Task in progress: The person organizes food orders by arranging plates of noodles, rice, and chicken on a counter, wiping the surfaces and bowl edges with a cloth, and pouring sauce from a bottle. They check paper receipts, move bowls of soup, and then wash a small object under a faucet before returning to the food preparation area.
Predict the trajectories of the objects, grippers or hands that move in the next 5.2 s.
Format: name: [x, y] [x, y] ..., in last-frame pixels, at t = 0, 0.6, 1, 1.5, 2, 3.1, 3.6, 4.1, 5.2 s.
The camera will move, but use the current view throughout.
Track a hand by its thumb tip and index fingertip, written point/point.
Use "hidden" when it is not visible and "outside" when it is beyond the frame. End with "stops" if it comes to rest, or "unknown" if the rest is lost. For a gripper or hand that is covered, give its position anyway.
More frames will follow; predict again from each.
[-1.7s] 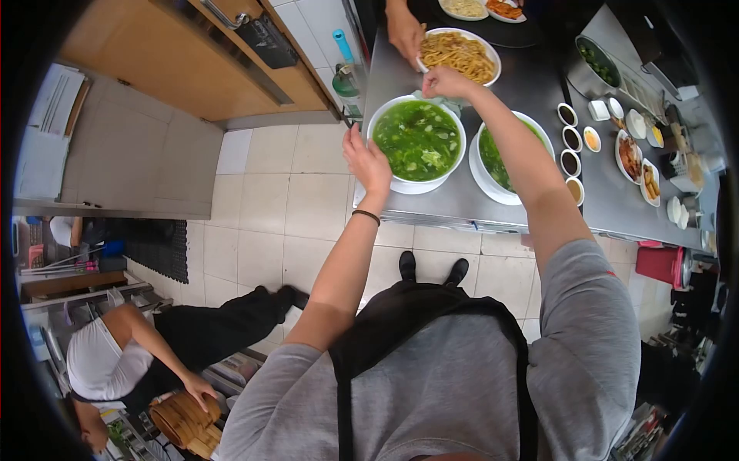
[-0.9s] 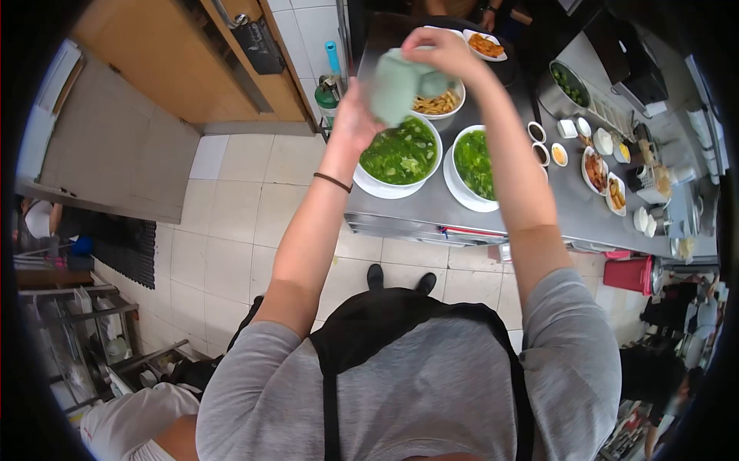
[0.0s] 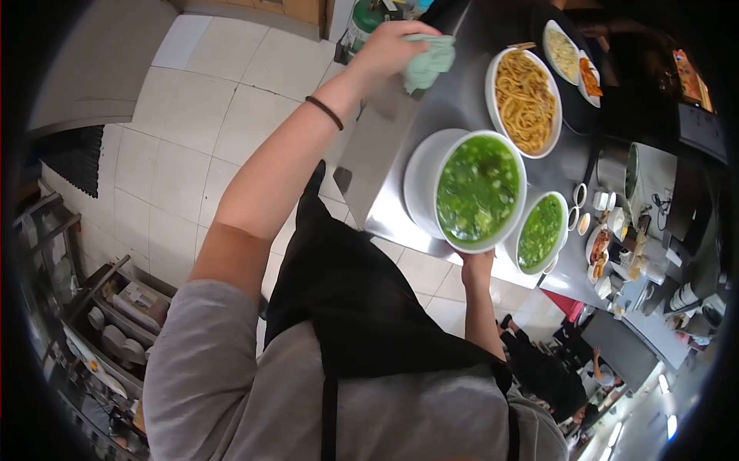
green cleaning cloth: [428, 62] [471, 117] [445, 94] [371, 225] [439, 279] [454, 254] [491, 271] [560, 306] [572, 284]
white bowl of green soup on a plate: [477, 191] [481, 207] [477, 199] [483, 196] [498, 228] [490, 216] stops
left hand: [431, 43]/[439, 35] [465, 126]/[482, 125] [427, 101]/[451, 97] [357, 252]/[379, 243] [434, 292]/[433, 277] [447, 215]/[445, 172] [451, 216]/[445, 178] [579, 200]/[579, 167] [615, 308]/[616, 309]
right hand: [470, 230]/[477, 219] [479, 234]/[477, 228] [481, 231]/[479, 224] [473, 227]/[478, 216] [450, 297]/[457, 289] [461, 276]/[485, 264] [498, 299]/[501, 290] [567, 320]/[575, 315] [675, 303]/[677, 303]

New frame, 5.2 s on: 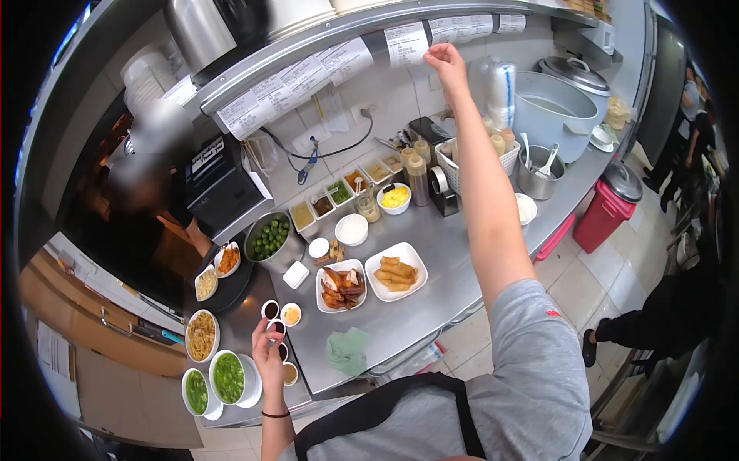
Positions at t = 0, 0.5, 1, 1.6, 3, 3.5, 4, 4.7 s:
paper receipt: [406, 45] [388, 74] hidden hidden hidden hidden hidden hidden
left hand: [278, 338]/[280, 335] [296, 363]/[300, 353] [311, 376]/[312, 367] [350, 408]/[377, 406] [323, 445]/[327, 453] outside outside [298, 455]/[300, 454]
right hand: [428, 53]/[429, 45] [412, 77]/[402, 58] [450, 133]/[450, 130] [374, 428]/[364, 421] [406, 382]/[405, 381] [210, 347]/[211, 345] [206, 345]/[207, 341] [217, 352]/[218, 348]

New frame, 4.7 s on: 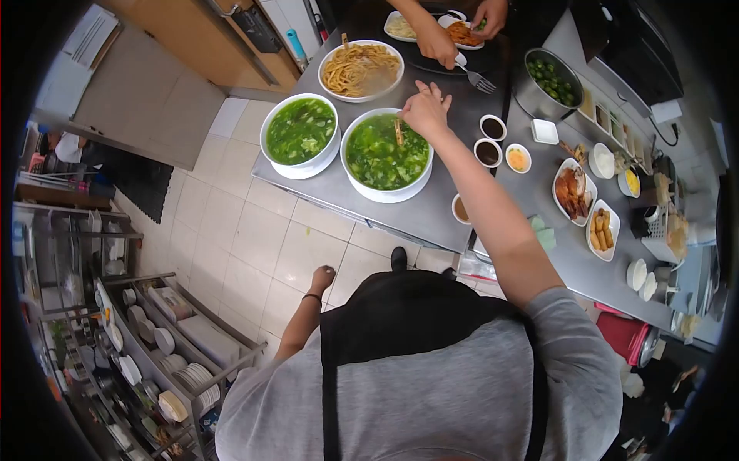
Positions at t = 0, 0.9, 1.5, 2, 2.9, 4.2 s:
wooden clothespin: [400, 131] [398, 118] [334, 121] [190, 377] outside outside
left hand: [332, 270]/[333, 269] [315, 274]/[317, 275] [326, 371]/[327, 370] [317, 422]/[321, 420] outside outside
right hand: [406, 111]/[409, 108] [401, 108]/[409, 86] [332, 106]/[330, 105] [181, 374]/[181, 370] outside outside

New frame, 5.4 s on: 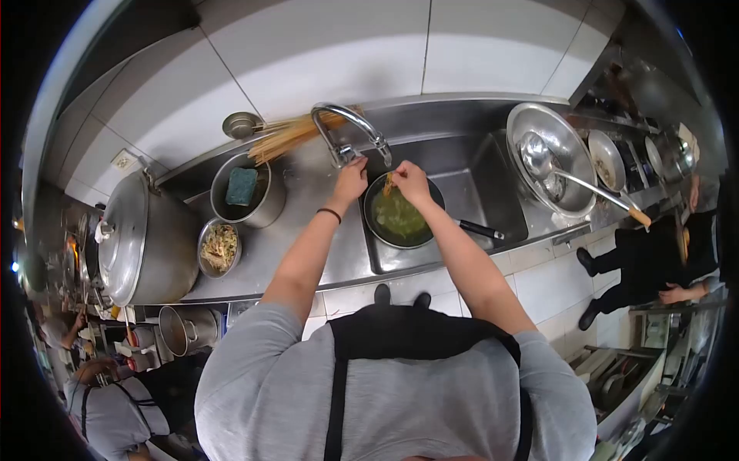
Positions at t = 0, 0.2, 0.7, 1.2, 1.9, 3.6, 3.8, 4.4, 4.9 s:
wooden clothespin: [389, 183] [395, 183] [404, 181] [401, 179] [395, 180] [407, 198] [431, 240] [505, 396] outside
chrome faucet handle: [350, 158] [351, 153] [351, 153] [351, 153] [351, 153] [352, 140] [343, 141] hidden hidden
left hand: [368, 166]/[366, 150] [391, 175]/[392, 168] [402, 165]/[407, 173] [399, 169]/[403, 176] [387, 175]/[390, 174] [360, 145]/[356, 143] [346, 130]/[351, 129] [521, 338]/[525, 336] [532, 376]/[536, 367]
right hand: [397, 171]/[399, 172] [396, 166]/[398, 163] [399, 164]/[396, 162] [398, 161]/[396, 157] [394, 167]/[394, 168] [416, 193]/[414, 188] [431, 212]/[430, 207] [508, 397]/[507, 396] outside

